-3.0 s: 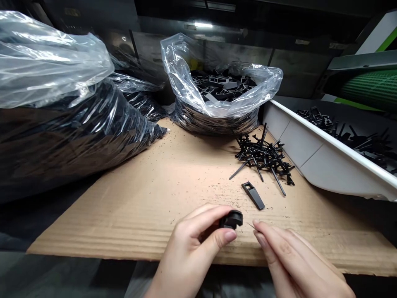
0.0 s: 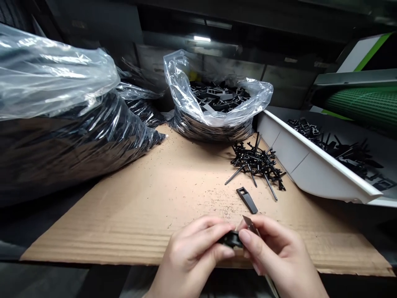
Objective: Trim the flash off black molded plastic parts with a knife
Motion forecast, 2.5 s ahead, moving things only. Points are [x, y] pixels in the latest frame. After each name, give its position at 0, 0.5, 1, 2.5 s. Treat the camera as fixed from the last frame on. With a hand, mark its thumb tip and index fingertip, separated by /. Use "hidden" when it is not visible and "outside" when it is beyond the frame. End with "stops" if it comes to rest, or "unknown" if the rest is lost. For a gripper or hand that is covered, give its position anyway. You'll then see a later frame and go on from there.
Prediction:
metal trimming knife: [261, 252] [259, 206] hidden [229, 229]
flat black plastic lever: [247, 199] [246, 200] [218, 216] [217, 225]
right hand: [247, 229]/[243, 232] [256, 206]/[253, 194] unknown

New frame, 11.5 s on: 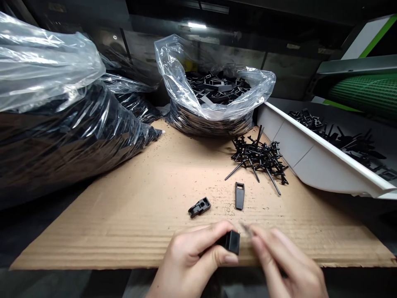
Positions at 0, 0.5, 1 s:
left hand: [233, 248]/[241, 241] [229, 240]/[245, 232] [242, 255]/[247, 238]

